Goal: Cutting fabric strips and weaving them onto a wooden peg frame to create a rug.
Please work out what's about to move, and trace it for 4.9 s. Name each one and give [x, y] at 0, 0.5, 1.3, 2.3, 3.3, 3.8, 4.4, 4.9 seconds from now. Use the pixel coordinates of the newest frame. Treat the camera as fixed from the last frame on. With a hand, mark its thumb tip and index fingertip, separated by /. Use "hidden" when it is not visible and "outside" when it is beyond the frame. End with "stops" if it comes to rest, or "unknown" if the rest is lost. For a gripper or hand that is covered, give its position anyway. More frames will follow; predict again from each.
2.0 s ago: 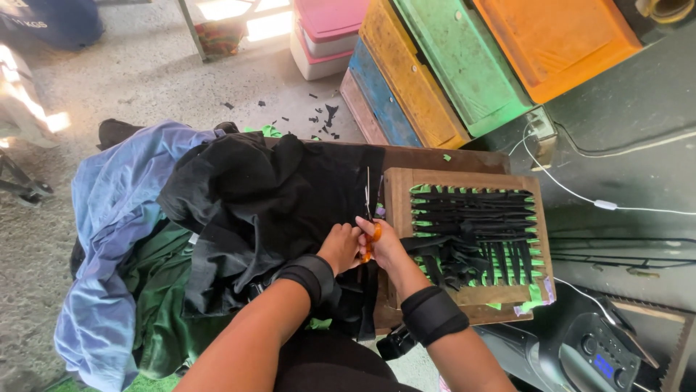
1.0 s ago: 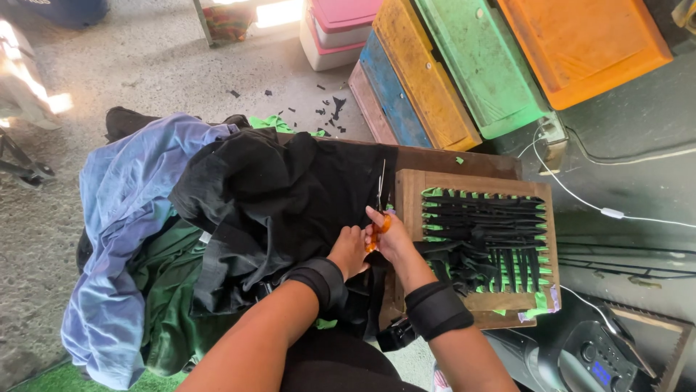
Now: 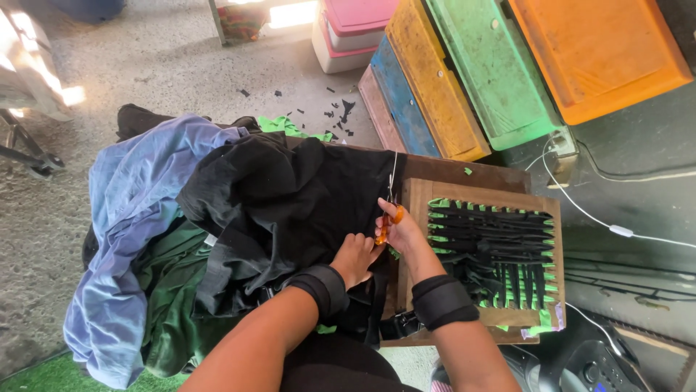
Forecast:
orange-handled scissors: [389, 201] [391, 195] [387, 179] [403, 157] [551, 278] [513, 266] [494, 272] [535, 290]
long black fabric strip: [474, 269] [474, 269] [474, 269] hidden [461, 263] [497, 277] [442, 311] [477, 318]
left hand: [370, 275]/[380, 242] [369, 275]/[381, 241] [371, 272]/[383, 238] [372, 271]/[385, 238] [422, 262]/[421, 248] [460, 272]/[484, 254] [475, 329]/[450, 325] [502, 346]/[517, 347]
right hand: [379, 199]/[383, 210] [381, 193]/[386, 203] [377, 175]/[382, 184] [395, 157]/[393, 170] [528, 286]/[548, 276] [498, 294]/[519, 269] [496, 304]/[511, 275] [518, 323]/[522, 304]

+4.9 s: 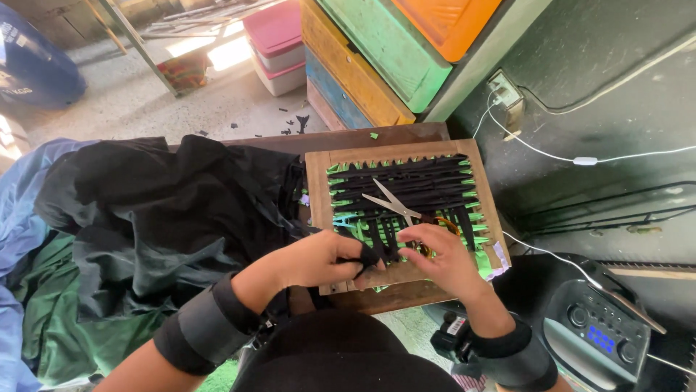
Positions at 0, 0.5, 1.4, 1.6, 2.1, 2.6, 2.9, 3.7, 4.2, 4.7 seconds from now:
orange-handled scissors: [407, 215] [407, 215] [407, 215] [407, 215] [412, 220] [452, 218] [431, 239] [404, 278] [408, 275] [404, 270]
long black fabric strip: [363, 258] [372, 251] [381, 245] [360, 238] [345, 238] [329, 237] [342, 233] [338, 239] [340, 236] [339, 241]
left hand: [356, 268]/[377, 268] [361, 264]/[356, 258] [386, 255]/[386, 244] [367, 244]/[370, 234] [344, 231]/[355, 230] [335, 242]/[345, 229] [346, 240]/[356, 226] [340, 250]/[356, 225] stops
right hand: [404, 254]/[405, 235] [389, 248]/[394, 242] [407, 243]/[408, 234] [426, 247]/[431, 232] [433, 251]/[439, 245] [465, 254]/[450, 233] [442, 276]/[434, 272] [427, 310]/[411, 271] [430, 313]/[413, 267] [425, 299]/[410, 263]

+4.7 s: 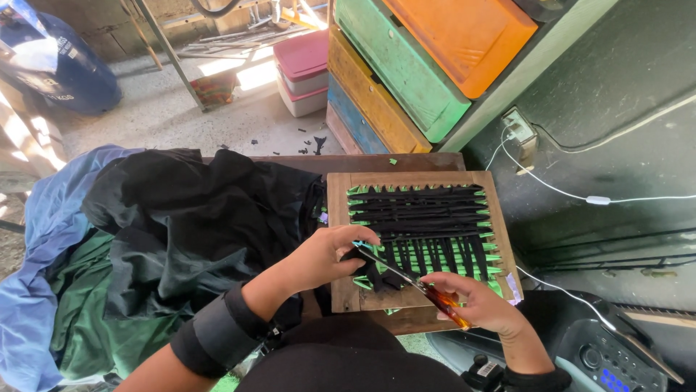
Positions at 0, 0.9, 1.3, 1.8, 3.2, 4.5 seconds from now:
orange-handled scissors: [418, 284] [413, 280] [416, 288] [409, 292] [405, 249] [424, 241]
long black fabric strip: [356, 254] [350, 254] [346, 259] [349, 262] [325, 259] [326, 252]
left hand: [359, 266]/[376, 242] [355, 260]/[368, 235] [356, 263]/[367, 254] [358, 267]/[366, 259] [338, 254]/[342, 245] [333, 251]/[331, 246]
right hand: [435, 317]/[420, 280] [433, 308]/[420, 270] [436, 311]/[420, 279] [430, 322]/[406, 288] [418, 292]/[408, 258] [439, 268]/[439, 246]

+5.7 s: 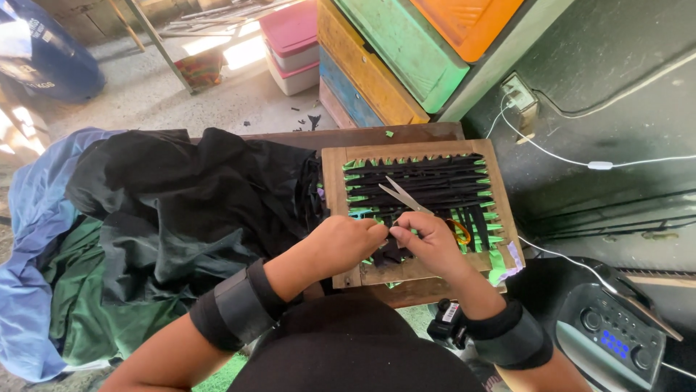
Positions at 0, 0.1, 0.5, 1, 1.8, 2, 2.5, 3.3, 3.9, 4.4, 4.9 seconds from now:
long black fabric strip: [386, 231] [381, 230] [372, 234] [377, 222] [372, 220] [370, 216] [375, 225] [355, 209] [355, 216] [364, 218] [356, 231]
black fabric strip with woven end: [387, 255] [387, 255] [393, 253] [398, 240] [399, 245] [396, 237] [399, 234] [385, 219] [376, 201] [379, 208] [372, 213]
left hand: [383, 246]/[373, 235] [374, 245]/[366, 239] [370, 245]/[361, 250] [375, 232]/[366, 233] [389, 241]/[381, 229] [385, 231]/[378, 227] [391, 240]/[386, 230] [348, 212]/[352, 208] [361, 205]/[364, 200] [367, 208]/[371, 201] [364, 221]/[363, 212]
right hand: [395, 232]/[400, 235] [396, 235]/[398, 234] [410, 250]/[415, 247] [424, 230]/[422, 231] [397, 229]/[392, 226] [403, 219]/[388, 210] [401, 220]/[387, 196] [400, 216]/[401, 211] [384, 207]/[386, 201] [379, 206]/[378, 200] [382, 233]/[378, 212]

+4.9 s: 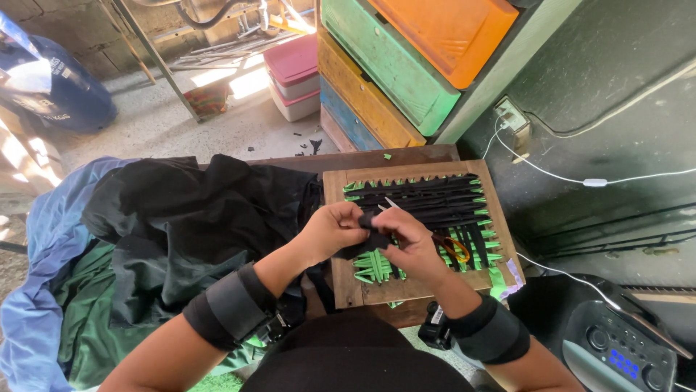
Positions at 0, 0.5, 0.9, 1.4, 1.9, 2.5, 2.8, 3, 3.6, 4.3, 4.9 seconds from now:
orange-handled scissors: [420, 228] [420, 228] [420, 228] [420, 228] [420, 228] [420, 228] [420, 228] [420, 228] [420, 228] [409, 239] [393, 245]
long black fabric strip: [357, 242] [352, 241] [370, 233] [359, 220] [351, 235] [371, 218] [380, 230] [378, 226] [370, 233] [352, 220] [351, 220]
black fabric strip with woven end: [371, 223] [368, 218] [383, 230] [375, 223] [373, 219] [386, 223] [386, 228] [387, 223] [371, 210] [344, 188] [342, 188]
left hand: [365, 233]/[363, 224] [366, 232]/[354, 223] [372, 245]/[364, 237] [364, 230]/[351, 223] [365, 220]/[355, 217] [356, 207]/[358, 201] [381, 255]/[376, 239] [380, 231]/[379, 224] [376, 223]/[382, 214] [348, 196]/[351, 186] [347, 199]/[352, 188]
right hand: [382, 244]/[377, 223] [384, 232]/[385, 231] [388, 216]/[390, 216] [380, 229]/[381, 220] [371, 234]/[377, 219] [393, 235]/[396, 230] [394, 238]/[393, 231] [399, 232]/[399, 226] [437, 244]/[440, 234] [426, 283]/[424, 250] [408, 285]/[395, 245]

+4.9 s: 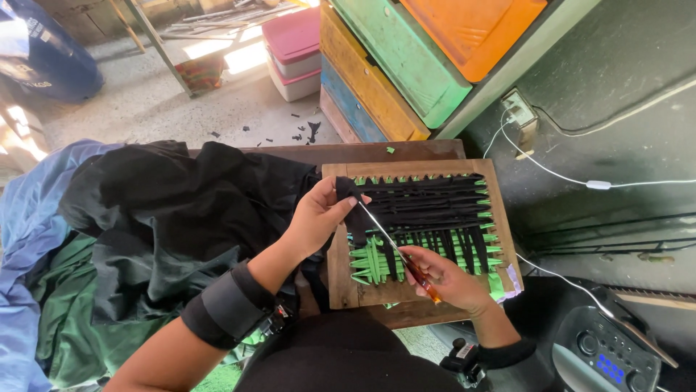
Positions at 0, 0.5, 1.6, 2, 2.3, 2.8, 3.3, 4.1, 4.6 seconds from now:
orange-handled scissors: [400, 254] [396, 254] [394, 259] [395, 260] [393, 260] [391, 258] [400, 256] [412, 261] [409, 267]
long black fabric strip: [356, 223] [354, 224] [357, 231] [358, 234] [359, 241] [358, 244] [347, 240] stops
black fabric strip with woven end: [347, 189] [346, 189] [350, 201] [353, 207] [354, 215] [353, 217] [360, 211] [360, 220] [356, 219]
left hand: [352, 201]/[357, 190] [348, 200]/[356, 194] [363, 228]/[370, 202] [365, 235]/[373, 214] [366, 241]/[375, 222] [366, 245]/[374, 227] [353, 229]/[361, 186] [347, 236]/[361, 211] [348, 235]/[363, 206]
right hand: [411, 292]/[398, 249] [412, 284]/[396, 253] [412, 297]/[393, 260] [414, 294]/[396, 264] [411, 295]/[394, 263] [408, 288]/[393, 260] [417, 289]/[397, 260] [431, 295]/[414, 265] [432, 304]/[411, 272]

